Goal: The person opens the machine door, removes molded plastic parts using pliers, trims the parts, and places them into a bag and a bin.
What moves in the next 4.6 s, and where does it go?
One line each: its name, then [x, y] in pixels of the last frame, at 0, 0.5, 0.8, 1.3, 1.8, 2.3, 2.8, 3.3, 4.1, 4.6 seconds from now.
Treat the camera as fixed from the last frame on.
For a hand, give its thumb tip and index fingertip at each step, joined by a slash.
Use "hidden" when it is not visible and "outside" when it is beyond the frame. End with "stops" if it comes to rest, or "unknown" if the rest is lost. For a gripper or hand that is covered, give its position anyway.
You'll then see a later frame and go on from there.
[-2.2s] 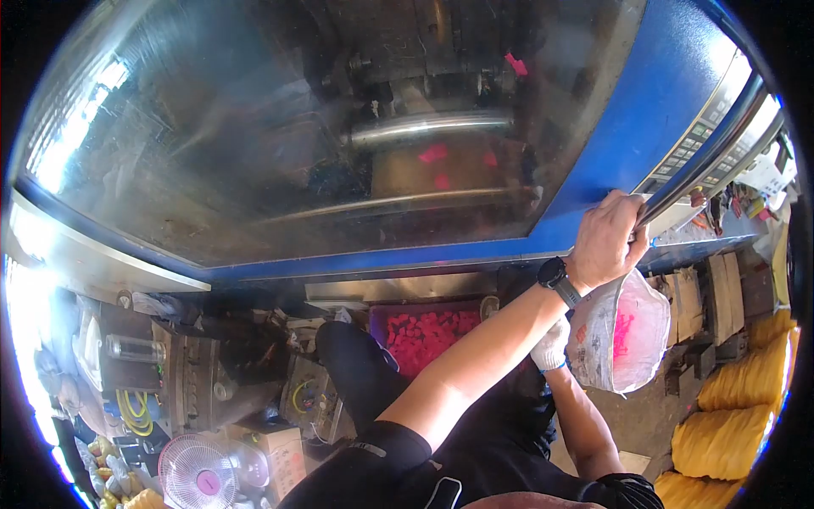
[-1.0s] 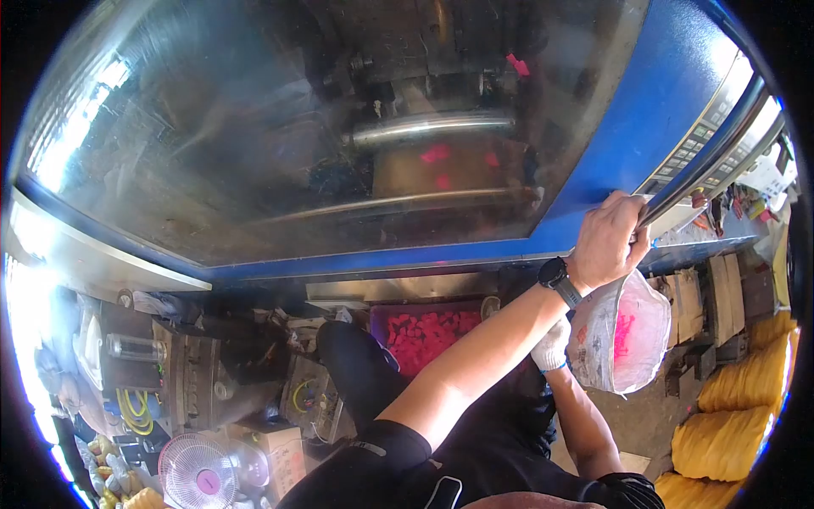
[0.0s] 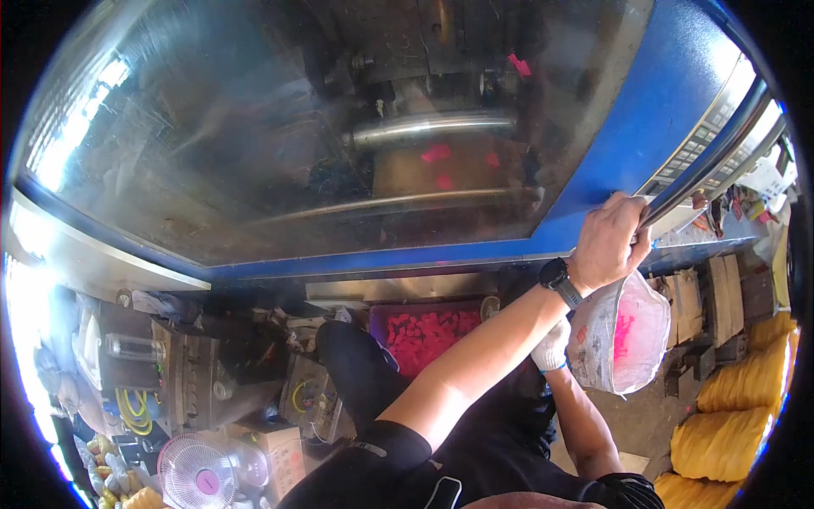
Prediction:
blue sliding machine door with window: [369, 135] [369, 135] [369, 135] [369, 135] [369, 135] [369, 135] [347, 123] [310, 108] [170, 132] [165, 140]
orange-handled pliers: hidden hidden hidden hidden hidden hidden [563, 317] [590, 296] [484, 74] [409, 19]
left hand: [645, 228]/[643, 205] [645, 229]/[643, 205] [645, 227]/[644, 203] [645, 228]/[644, 204] [645, 229]/[643, 205] [646, 228]/[644, 206] [643, 227]/[638, 206] [625, 215]/[620, 198] [459, 214]/[452, 206] [380, 214]/[370, 211]
right hand: [535, 312]/[538, 304] [535, 312]/[539, 304] [535, 312]/[539, 304] [535, 313]/[539, 305] [536, 312]/[540, 303] [537, 310]/[541, 300] [552, 311]/[554, 301] [579, 311]/[581, 286] [485, 93]/[484, 80] [412, 33]/[414, 30]

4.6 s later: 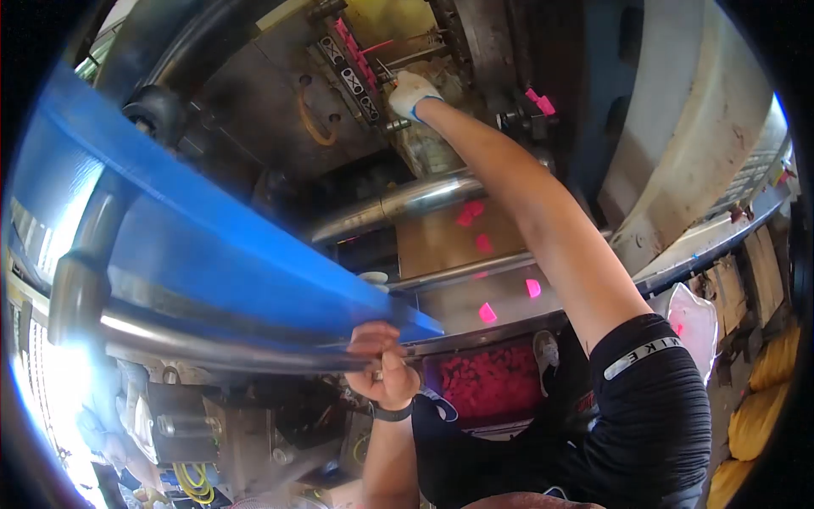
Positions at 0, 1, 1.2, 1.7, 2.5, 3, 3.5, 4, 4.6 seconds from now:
blue sliding machine door with window: [172, 261] [191, 309] [186, 312] [194, 331] [192, 317] [198, 346] [209, 354] stops
orange-handled pliers: [389, 75] [406, 89] [405, 79] [371, 66] [425, 91] [384, 67] [376, 56] [384, 65] [391, 67]
pink plastic runner with sprue: [364, 52] [364, 52] [364, 52] [364, 57] [413, 78] [377, 56] [367, 55] [375, 55] [384, 56]
left hand: [392, 352]/[382, 346] [368, 357]/[355, 351] [366, 354]/[355, 348] [366, 355]/[355, 349] [366, 354]/[355, 349] [368, 356]/[354, 358] stops
right hand: [396, 92]/[398, 86] [413, 108]/[414, 106] [415, 92]/[417, 93] [377, 83]/[381, 80] [422, 105]/[427, 113] [368, 73]/[382, 72] [362, 55]/[381, 52] [365, 56]/[367, 60] [376, 72]/[376, 75]

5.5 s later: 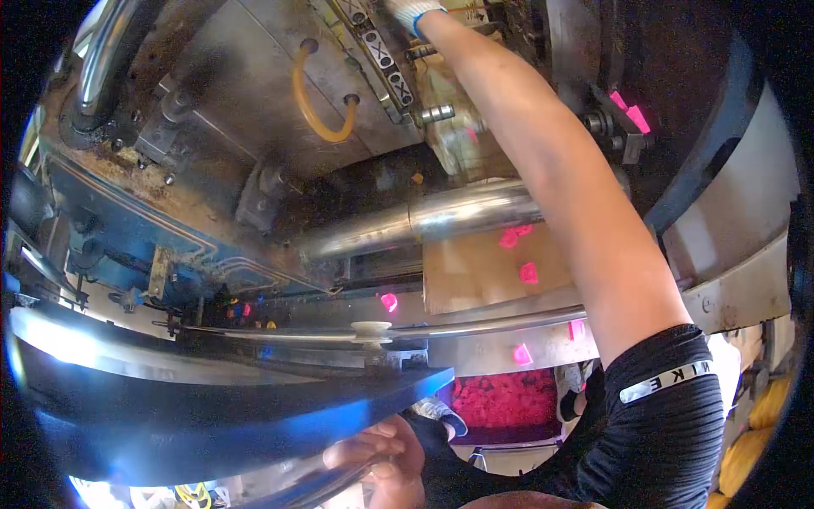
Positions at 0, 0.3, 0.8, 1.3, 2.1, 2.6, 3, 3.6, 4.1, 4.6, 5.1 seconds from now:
blue sliding machine door with window: [197, 394] [195, 395] [188, 385] [146, 336] [143, 382] [219, 415] [278, 503] outside outside hidden hidden
orange-handled pliers: hidden hidden hidden [473, 61] [663, 429] [686, 456] [679, 464] [650, 487] [622, 480] [612, 475] [617, 475]
pink plastic runner with sprue: hidden hidden hidden [457, 37] [678, 403] [713, 430] [705, 430] hidden hidden hidden hidden
left hand: [384, 466]/[361, 454] [383, 467]/[361, 457] [383, 469]/[364, 452] [385, 457]/[368, 449] [431, 471]/[414, 458] [533, 487]/[521, 480] outside [666, 496]/[658, 494] [696, 483]/[692, 482] [711, 465]/[705, 463] [729, 458]/[733, 455]
right hand: outside outside outside [452, 61]/[454, 66] [659, 429]/[640, 427] [700, 438]/[692, 436] [705, 442]/[688, 439] [669, 472]/[656, 470] [612, 479]/[613, 474] [598, 473]/[602, 467] [601, 473]/[606, 467]

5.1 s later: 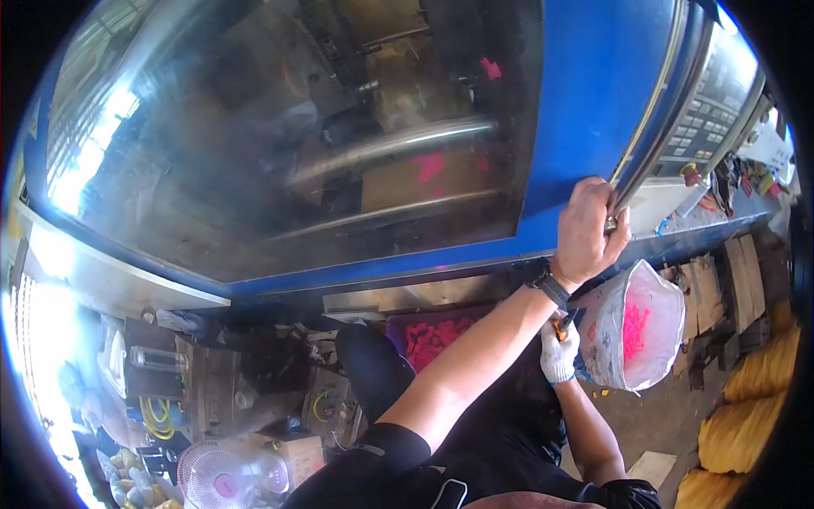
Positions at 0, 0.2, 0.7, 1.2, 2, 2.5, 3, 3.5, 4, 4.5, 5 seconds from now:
orange-handled pliers: [562, 327] [567, 325] [571, 323] [573, 320] [577, 317] [578, 314] [579, 312] stops
left hand: [626, 213]/[615, 195] [628, 210]/[616, 188] [630, 205]/[617, 181] [630, 200]/[616, 178] [631, 193]/[617, 170] [630, 188]/[618, 167] [631, 186]/[618, 165] [632, 184]/[619, 163] stops
right hand: [545, 323]/[547, 315] [549, 322]/[551, 313] [552, 321]/[554, 310] [554, 318]/[557, 309] [558, 315]/[561, 305] [560, 314]/[562, 302] [561, 313]/[563, 302] stops

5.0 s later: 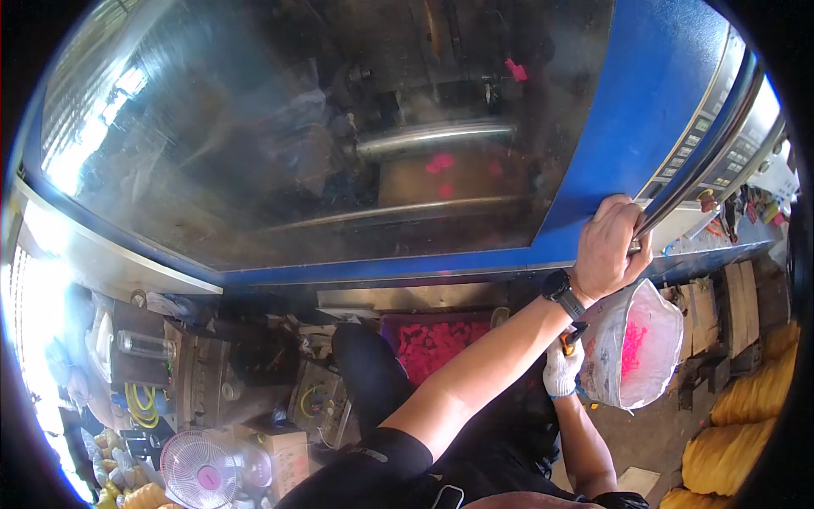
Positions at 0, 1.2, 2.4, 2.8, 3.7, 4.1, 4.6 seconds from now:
orange-handled pliers: [570, 340] [571, 338] [572, 336] [574, 336] [721, 180] [680, 220] [676, 224]
left hand: [648, 235]/[641, 211] [648, 232]/[641, 212] [650, 231]/[642, 209] [653, 232]/[645, 208] [605, 275]/[607, 232] [427, 340]/[425, 335] [440, 365]/[440, 361]
right hand: [552, 338]/[556, 327] [553, 336]/[557, 327] [553, 334]/[558, 325] [556, 334]/[558, 325] [689, 164]/[690, 145] [653, 195]/[657, 181] [672, 201]/[670, 178]

